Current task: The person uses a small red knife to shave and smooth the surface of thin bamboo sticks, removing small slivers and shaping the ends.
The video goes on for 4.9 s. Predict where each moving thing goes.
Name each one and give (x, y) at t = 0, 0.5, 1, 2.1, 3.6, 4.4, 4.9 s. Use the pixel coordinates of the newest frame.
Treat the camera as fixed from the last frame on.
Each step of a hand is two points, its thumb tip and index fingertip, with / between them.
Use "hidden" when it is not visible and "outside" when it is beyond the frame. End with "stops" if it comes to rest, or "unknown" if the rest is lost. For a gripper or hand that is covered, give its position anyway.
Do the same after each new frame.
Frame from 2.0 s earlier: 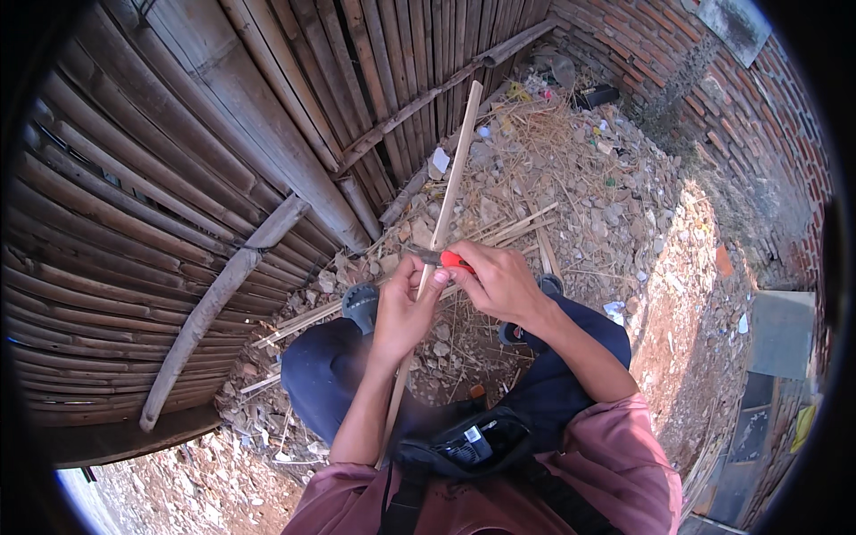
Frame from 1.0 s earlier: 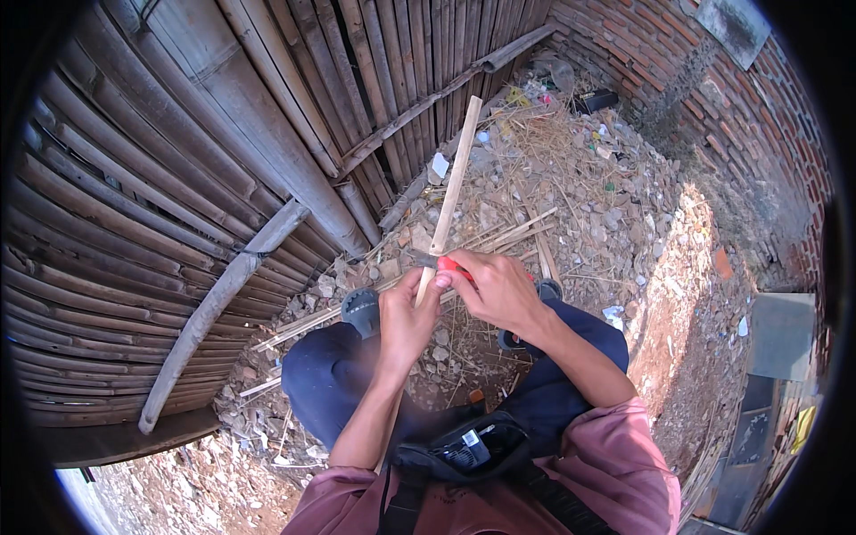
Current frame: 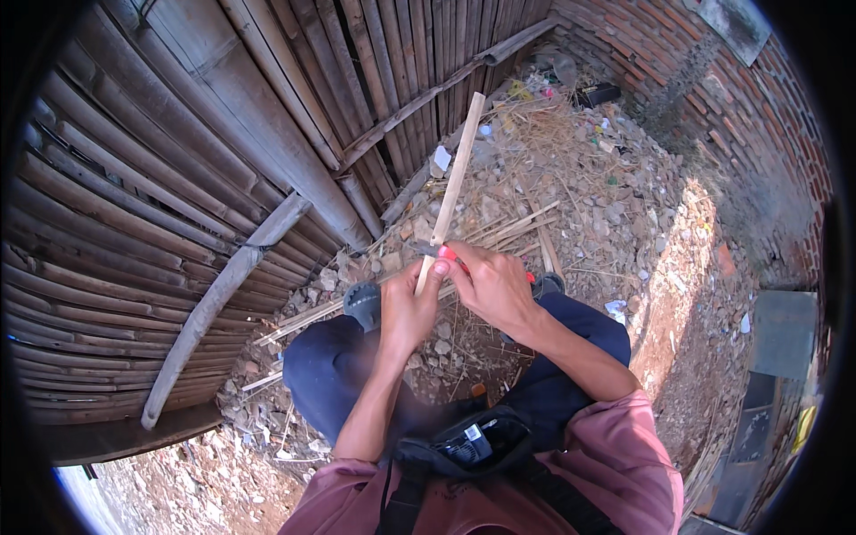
thin bamboo strip: (437, 239) (436, 249) (435, 240) (436, 239) (437, 252) (449, 254) (438, 254)
red utility knife: (451, 255) (454, 247) (460, 251) (455, 247) (461, 246) (473, 248) (461, 249)
left hand: (442, 262)/(437, 265) (438, 262)/(450, 273) (452, 270)/(443, 262) (442, 258)/(439, 256) (437, 270)/(430, 274) (444, 269)/(458, 276) (437, 278)/(430, 282)
right hand: (448, 263)/(452, 252) (457, 251)/(448, 259) (455, 261)/(455, 250) (447, 252)/(452, 238) (455, 246)/(462, 237) (463, 260)/(469, 246) (453, 260)/(458, 243)

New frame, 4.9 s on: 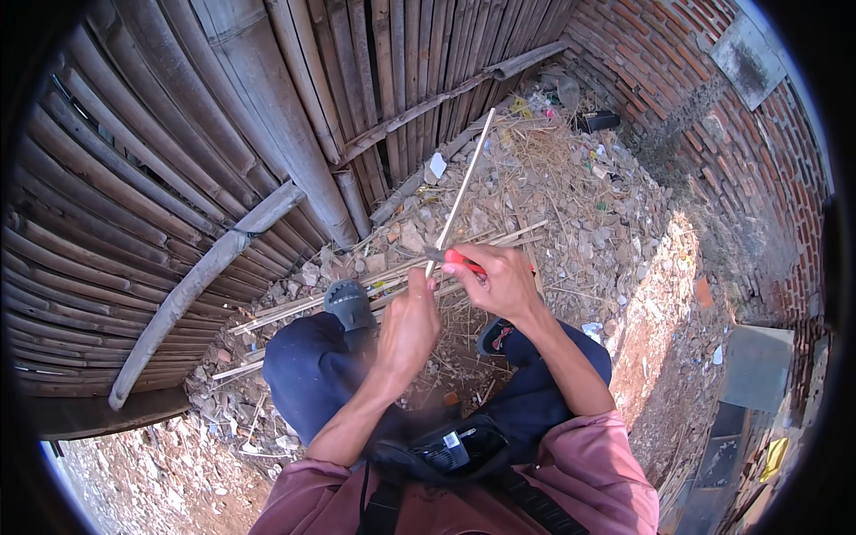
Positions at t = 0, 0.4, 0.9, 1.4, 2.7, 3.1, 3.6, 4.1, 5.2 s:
thin bamboo strip: (433, 261) (442, 273) (439, 257) (444, 251) (453, 294) (422, 268) (429, 262) (420, 262) (415, 258)
red utility knife: (457, 258) (581, 174) (496, 245) (467, 260) (571, 169) (552, 205) (480, 241) (466, 239) (462, 238)
left hand: (429, 284)/(422, 287) (432, 298)/(422, 304) (432, 276)/(445, 285) (435, 279)/(438, 292) (450, 313)/(439, 319) (433, 274)/(421, 286) (463, 294)/(434, 285) (454, 292)/(432, 281) (444, 280)/(423, 279)
right hand: (448, 268)/(454, 252) (562, 170)/(558, 176) (484, 253)/(487, 233) (457, 271)/(461, 254) (556, 167)/(559, 163) (555, 186)/(543, 177) (484, 247)/(471, 210) (466, 262)/(462, 212) (471, 247)/(460, 218)

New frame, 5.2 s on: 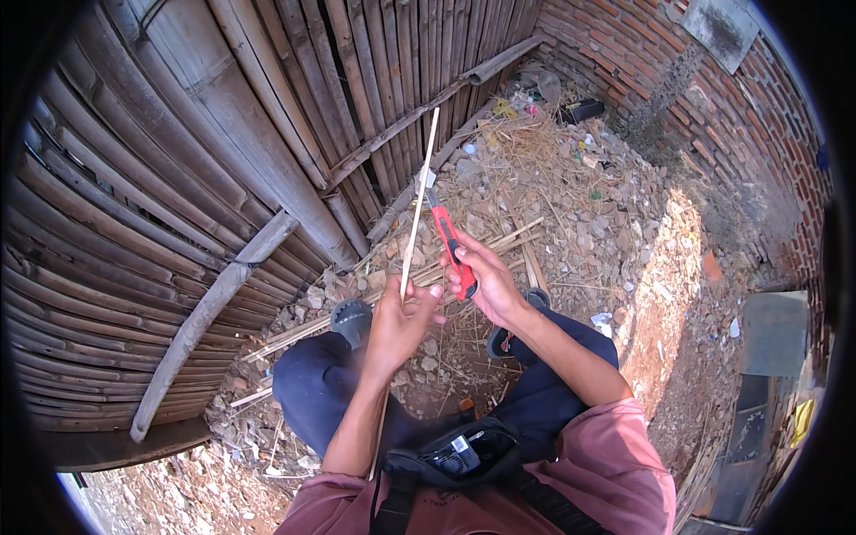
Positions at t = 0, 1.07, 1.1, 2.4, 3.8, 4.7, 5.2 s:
thin bamboo strip: (405, 272) (414, 270) (414, 270) (416, 265) stops
red utility knife: (449, 246) (467, 253) (462, 258) (438, 281) (435, 276) stops
left hand: (435, 289)/(416, 291) (422, 287)/(421, 283) (423, 287)/(421, 282) (444, 294)/(429, 283) (436, 290)/(430, 276) stops
right hand: (457, 254)/(446, 227) (464, 263)/(453, 244) (460, 269)/(450, 247) (446, 293)/(434, 264) (441, 287)/(433, 259) (442, 284)/(440, 267) (438, 283)/(438, 264)

